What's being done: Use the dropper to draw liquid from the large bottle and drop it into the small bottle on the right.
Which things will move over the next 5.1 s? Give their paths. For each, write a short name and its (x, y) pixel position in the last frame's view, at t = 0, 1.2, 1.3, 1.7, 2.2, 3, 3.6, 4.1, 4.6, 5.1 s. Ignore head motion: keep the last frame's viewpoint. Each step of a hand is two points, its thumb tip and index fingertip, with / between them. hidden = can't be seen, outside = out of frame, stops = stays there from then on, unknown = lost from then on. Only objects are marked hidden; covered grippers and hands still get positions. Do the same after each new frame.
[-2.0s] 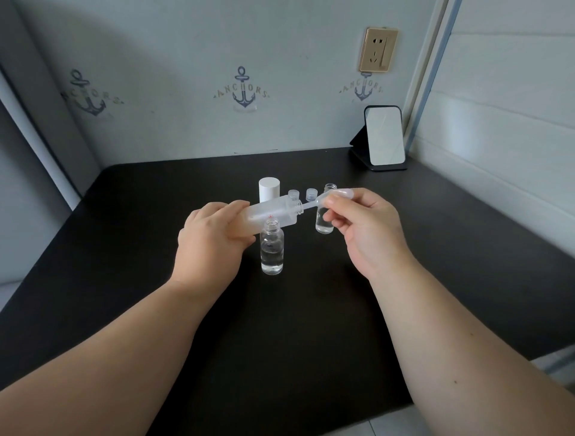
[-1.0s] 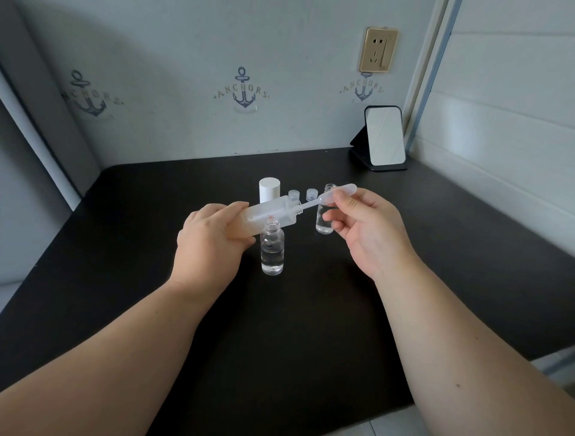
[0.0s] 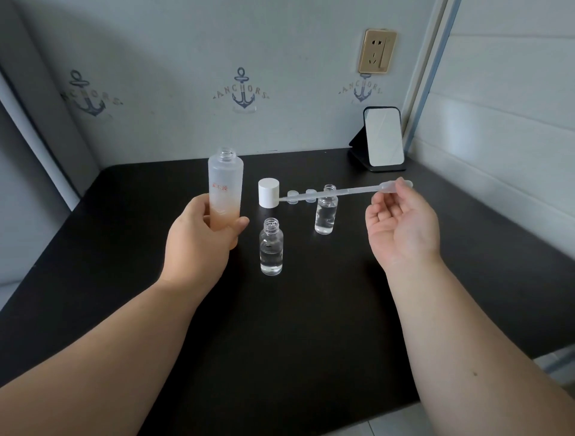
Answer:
plastic dropper: (346, 191) (346, 201) (346, 200) (345, 200) (346, 201) (345, 202) (343, 196) (342, 195) (333, 182) (336, 174)
left hand: (242, 215)/(220, 199) (242, 227)/(247, 212) (268, 241)/(266, 221) (284, 261)/(277, 239) (274, 260)/(280, 238) (276, 260)/(280, 238) (289, 264)/(282, 241) (216, 204)/(212, 199) (240, 215)/(223, 200) (245, 223)/(243, 200)

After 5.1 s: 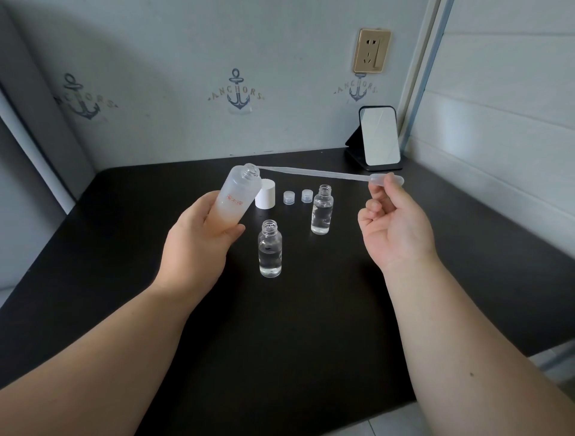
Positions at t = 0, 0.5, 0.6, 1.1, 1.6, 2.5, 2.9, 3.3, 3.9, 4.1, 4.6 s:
large frosted orange bottle: (228, 207) (228, 207) (231, 209) (245, 220) (252, 222) (245, 219) (235, 212) (227, 203) (220, 201) stops
plastic dropper: (331, 174) (333, 178) (335, 181) (312, 199) (303, 206) (310, 198) (339, 185) (341, 189) (342, 201) stops
left hand: (240, 224)/(237, 201) (234, 226)/(229, 198) (232, 228)/(228, 199) (238, 237)/(238, 203) (245, 237)/(244, 205) (240, 237)/(236, 201) (233, 229)/(225, 195) (239, 221)/(225, 201) (243, 216)/(216, 197) (229, 207)/(205, 190) (264, 240)/(259, 222)
right hand: (381, 176)/(381, 181) (382, 177)/(379, 181) (383, 178)/(381, 181) (346, 191)/(346, 189) (314, 205)/(310, 204) (348, 186)/(341, 191) (386, 178)/(386, 183) (389, 179)/(387, 185) (384, 182)/(380, 189) stops

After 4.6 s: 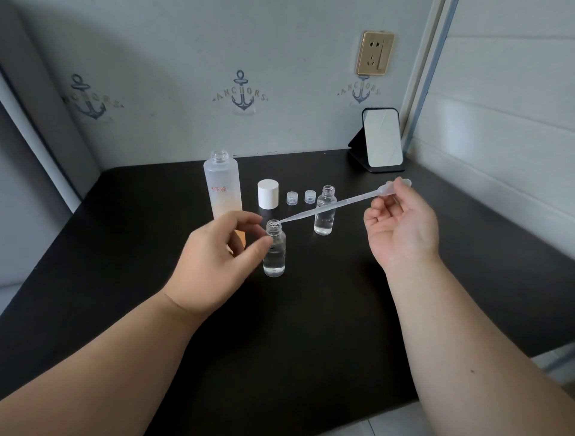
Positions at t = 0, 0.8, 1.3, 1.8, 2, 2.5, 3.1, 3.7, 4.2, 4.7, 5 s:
large frosted orange bottle: (225, 198) (225, 198) (225, 198) (225, 198) (225, 198) (225, 198) (225, 198) (231, 202) (234, 208) (246, 217) (252, 220)
plastic dropper: (346, 201) (348, 202) (345, 202) (345, 203) (345, 202) (342, 196) (336, 190) (335, 174) (336, 182) (326, 194) (311, 205)
left hand: (268, 239)/(264, 221) (275, 259)/(277, 236) (274, 259)/(275, 237) (275, 259)/(276, 238) (275, 258)/(276, 235) (285, 266)/(276, 243) (234, 216)/(207, 187) (243, 220)/(231, 196) (238, 226)/(237, 200) (239, 235)/(237, 200) (243, 236)/(242, 203)
right hand: (388, 181)/(384, 189) (389, 181)/(389, 189) (385, 180)/(385, 188) (384, 183)/(390, 185) (382, 183)/(388, 185) (386, 182)/(385, 185) (382, 181)/(380, 188) (384, 178)/(380, 184) (383, 180)/(383, 185) (362, 187)/(367, 185) (335, 197)/(339, 192)

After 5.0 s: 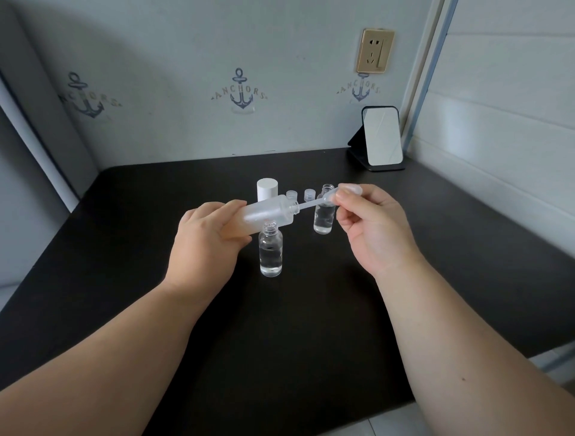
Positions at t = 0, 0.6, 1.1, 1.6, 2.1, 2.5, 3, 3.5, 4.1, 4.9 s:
large frosted orange bottle: (252, 219) (254, 221) (250, 219) (240, 212) (227, 201) stops
plastic dropper: (311, 204) (308, 206) (311, 201) (337, 185) (344, 189) (343, 199) stops
left hand: (242, 236)/(241, 202) (245, 235)/(242, 202) (243, 236)/(240, 201) (237, 231)/(231, 197) (238, 219)/(226, 202) (243, 217)/(218, 197) (220, 214)/(203, 188) (266, 241)/(265, 221) (280, 263)/(277, 237) (278, 264)/(277, 237)
right hand: (335, 196)/(339, 191) (326, 203)/(320, 203) (344, 190)/(338, 193) (384, 177)/(385, 183) (391, 178)/(393, 183) (387, 180)/(391, 185) stops

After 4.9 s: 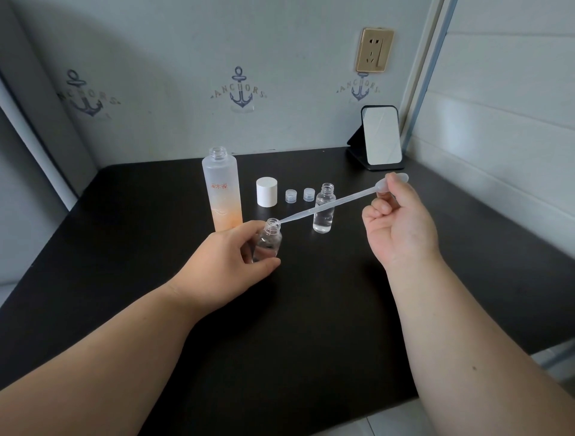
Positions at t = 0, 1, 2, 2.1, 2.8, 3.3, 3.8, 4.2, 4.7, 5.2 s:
large frosted orange bottle: (224, 198) (224, 198) (224, 198) (224, 198) (237, 203) (244, 214) (252, 215) (246, 215) (241, 212) (223, 199)
plastic dropper: (343, 200) (343, 201) (340, 191) (339, 190) (341, 176) (324, 191) (306, 200) (311, 194) (327, 187) (341, 178)
left hand: (278, 262)/(276, 236) (279, 262)/(277, 240) (237, 220)/(213, 186) (243, 217)/(220, 195) (241, 223)/(236, 190) (237, 234)/(235, 196) (241, 232)/(239, 196) (237, 232)/(236, 194) (235, 231)/(230, 193) (231, 217)/(220, 196)
right hand: (384, 176)/(387, 184) (379, 182)/(388, 182) (383, 180)/(386, 181) (382, 179)/(384, 181) (393, 174)/(395, 179) (360, 182)/(362, 182) (324, 195)/(325, 193) (343, 188)/(343, 184) (369, 180)/(367, 181) (390, 179)/(393, 180)

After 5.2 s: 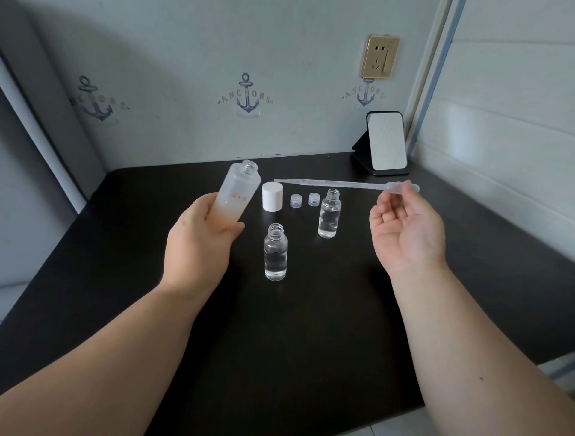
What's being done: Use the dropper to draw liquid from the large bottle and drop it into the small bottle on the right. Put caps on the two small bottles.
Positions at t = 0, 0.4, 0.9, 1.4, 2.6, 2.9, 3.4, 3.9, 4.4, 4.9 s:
plastic dropper: (347, 184) (347, 201) (350, 204) (350, 203) (354, 205) (354, 207) (347, 195) (348, 193) (336, 223) (294, 277)
small clear bottle: (276, 253) (276, 253) (276, 253) (276, 251) (275, 250) (275, 250) (272, 246) (277, 234) stops
left hand: (237, 221)/(226, 201) (241, 217)/(216, 196) (219, 225)/(218, 207) (289, 266)/(277, 242) (285, 264)/(288, 246) (284, 265)/(288, 246) (281, 260)/(278, 250) (284, 243)/(275, 228) (243, 248)/(237, 228) (228, 228)/(228, 213)
right hand: (396, 185)/(399, 186) (393, 185)/(397, 189) (392, 185)/(393, 190) (390, 183)/(392, 190) (390, 182)/(401, 182) (388, 188)/(394, 182) (390, 184)/(390, 186) (393, 194)/(395, 197) (389, 226)/(390, 218) (346, 273)/(343, 264)

